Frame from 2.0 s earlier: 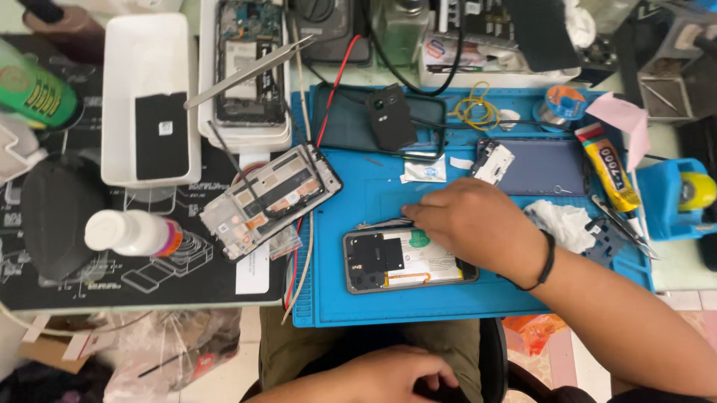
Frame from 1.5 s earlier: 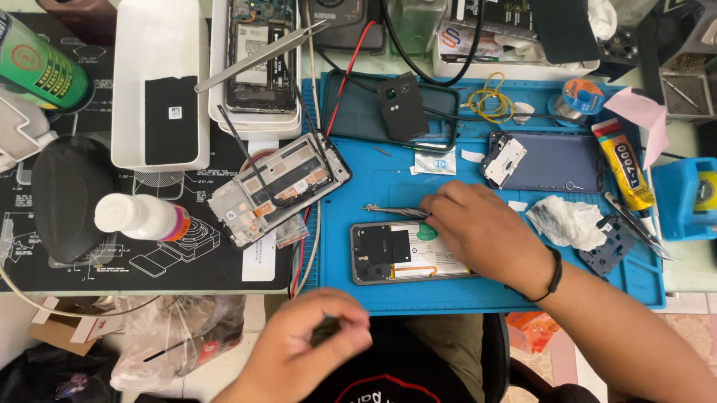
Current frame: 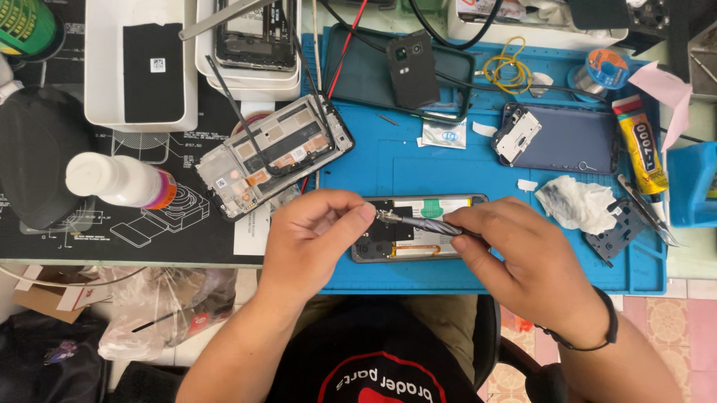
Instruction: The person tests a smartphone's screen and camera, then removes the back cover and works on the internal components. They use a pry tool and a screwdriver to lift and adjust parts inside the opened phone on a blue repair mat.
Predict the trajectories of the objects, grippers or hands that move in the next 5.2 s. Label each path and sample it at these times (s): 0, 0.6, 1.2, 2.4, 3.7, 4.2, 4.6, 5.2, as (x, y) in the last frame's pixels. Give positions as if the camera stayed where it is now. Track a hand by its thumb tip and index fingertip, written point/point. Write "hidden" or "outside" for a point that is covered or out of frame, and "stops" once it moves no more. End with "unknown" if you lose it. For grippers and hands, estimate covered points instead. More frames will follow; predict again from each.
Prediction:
precision screwdriver: (444, 228) (441, 229) (449, 238) (445, 263) hidden hidden hidden hidden
left hand: (366, 214)/(371, 208) (363, 203)/(368, 200) (364, 220)/(368, 210) (382, 265)/(378, 219) (362, 269)/(339, 184) (366, 267)/(338, 183) stops
right hand: (456, 242)/(452, 219) (453, 243)/(452, 222) (461, 253)/(458, 234) (466, 276)/(462, 252) (417, 293)/(398, 277) (410, 283)/(398, 266) (407, 283)/(407, 268) (404, 279)/(410, 265)

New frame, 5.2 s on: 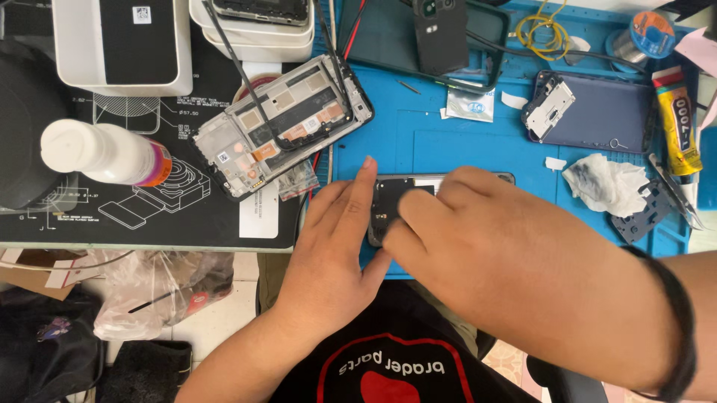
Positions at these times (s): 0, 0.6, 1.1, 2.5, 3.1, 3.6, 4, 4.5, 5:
precision screwdriver: hidden (482, 217) (461, 237) hidden (490, 205) (494, 222) (496, 227) (489, 231) (492, 205)
left hand: (389, 250)/(368, 161) (392, 252)/(371, 163) (392, 253)/(371, 163) (396, 252)/(372, 164) (404, 243)/(387, 183) (416, 249)/(414, 236) (413, 254)/(405, 245) (408, 253)/(398, 248) (417, 265)/(356, 170)
right hand: (437, 269)/(446, 254) (480, 239)/(499, 215) (460, 258)/(477, 236) (470, 271)/(459, 254) (500, 207)/(508, 195) (508, 220)/(508, 220) (507, 228)/(506, 224) (501, 232)/(502, 222) (491, 220)/(498, 200)

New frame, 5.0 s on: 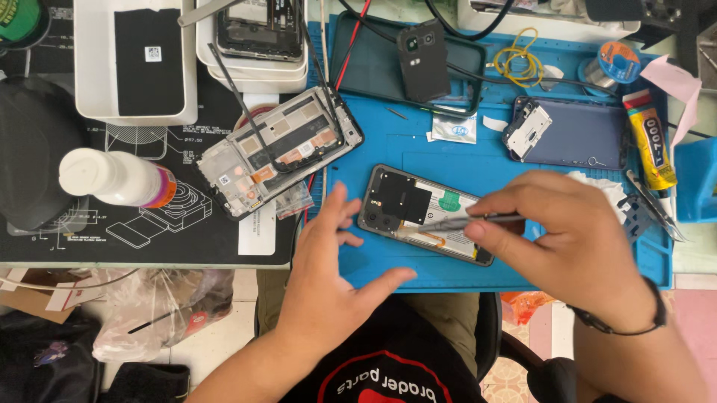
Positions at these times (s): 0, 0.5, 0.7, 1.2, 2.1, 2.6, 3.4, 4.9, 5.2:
precision screwdriver: (470, 221) (409, 197) (393, 197) hidden hidden hidden hidden hidden hidden
left hand: (405, 278)/(345, 190) (377, 249)/(334, 180) (376, 248)/(335, 182) (373, 248)/(336, 183) (377, 249)/(338, 183) (379, 250)/(332, 184) (382, 251)/(331, 184) (377, 249)/(329, 183) (380, 251)/(325, 179)
right hand: (471, 234)/(476, 215) (411, 214)/(416, 192) (399, 217)/(401, 197) (371, 224)/(368, 201) (373, 219)/(389, 197) (380, 231)/(390, 205) (374, 226)/(386, 204) (387, 234)/(354, 221) (377, 235)/(347, 204)

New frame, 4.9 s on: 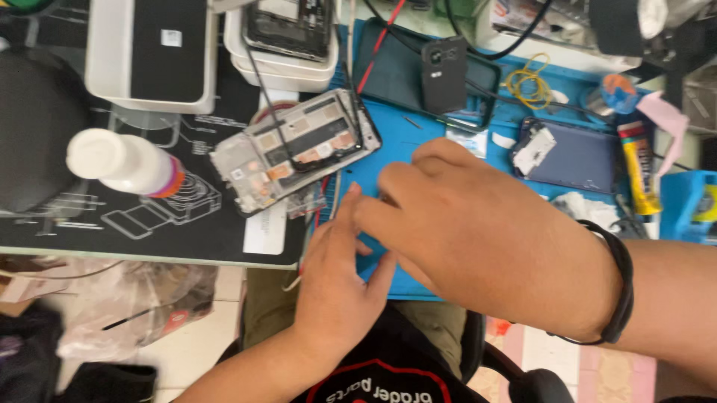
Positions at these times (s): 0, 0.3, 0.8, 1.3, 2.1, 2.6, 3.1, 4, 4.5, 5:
precision screwdriver: hidden hidden hidden (472, 219) (498, 244) (489, 249) (488, 246) (495, 224) (465, 213) hidden
left hand: (395, 256)/(355, 188) (399, 258)/(353, 183) (404, 263)/(355, 189) (413, 270)/(395, 225) (420, 274)/(416, 257) (422, 277)/(417, 258) (405, 258)/(406, 249) (415, 293)/(332, 187) (427, 316)/(347, 203) (425, 314)/(348, 203)
right hand: (420, 242)/(391, 227) (410, 243)/(386, 209) (424, 235)/(396, 216) (482, 219)/(502, 212) (508, 236)/(517, 239) (497, 242)/(507, 249) (500, 236)/(502, 249) (507, 243)/(521, 221) (462, 231)/(484, 209) (451, 232)/(461, 218)

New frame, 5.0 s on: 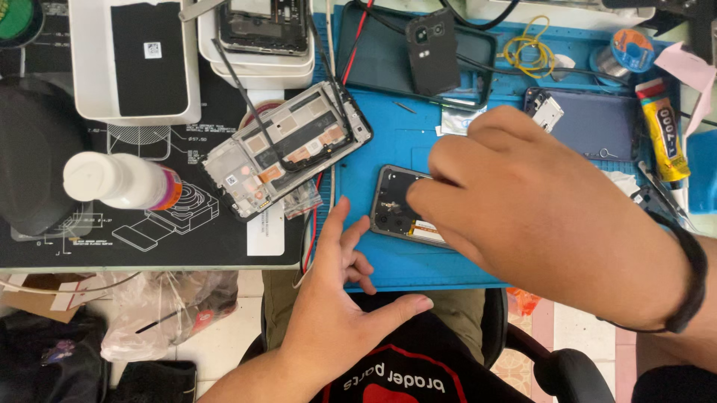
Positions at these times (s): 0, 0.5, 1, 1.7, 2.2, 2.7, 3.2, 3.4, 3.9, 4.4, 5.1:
precision screwdriver: hidden hidden hidden hidden hidden (509, 227) (495, 242) (492, 242) (488, 233) stops
left hand: (422, 305)/(338, 198) (424, 305)/(341, 198) (425, 312)/(371, 223) (423, 312)/(390, 284) (421, 299)/(383, 251) (431, 257)/(427, 237) (431, 264)/(434, 248) (426, 261)/(422, 249) (412, 246)/(411, 233) (421, 250)/(416, 238) (415, 255)/(392, 209)
right hand: (437, 222)/(444, 207) (418, 222)/(418, 199) (405, 214)/(410, 188) (416, 219)/(429, 199) (430, 214)/(453, 191) (521, 230)/(527, 224) (504, 241)/(506, 237) (499, 238)/(500, 239) (492, 231)/(495, 233) (490, 234)/(496, 234) (501, 235)/(501, 235)

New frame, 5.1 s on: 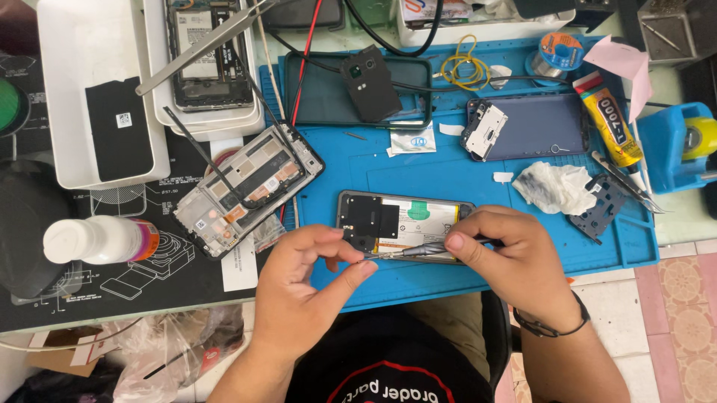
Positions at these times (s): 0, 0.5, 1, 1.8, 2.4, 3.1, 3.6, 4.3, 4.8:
precision screwdriver: (437, 247) (438, 250) (440, 240) hidden hidden hidden hidden (450, 240) (461, 251)
left hand: (367, 273)/(337, 234) (370, 274)/(331, 205) (380, 279)/(318, 203) (372, 266)/(302, 197) (377, 266)/(305, 199) (387, 270)/(354, 229) (389, 270)/(359, 231) (386, 275)/(378, 254) (385, 284)/(381, 275)
right hand: (449, 243)/(452, 243) (448, 244)/(452, 244) (445, 241)/(452, 231) (352, 193)/(352, 183) (338, 203)/(330, 168) (348, 188)/(356, 171) (373, 185)/(378, 181) (457, 231)/(477, 237) (469, 236)/(486, 253)

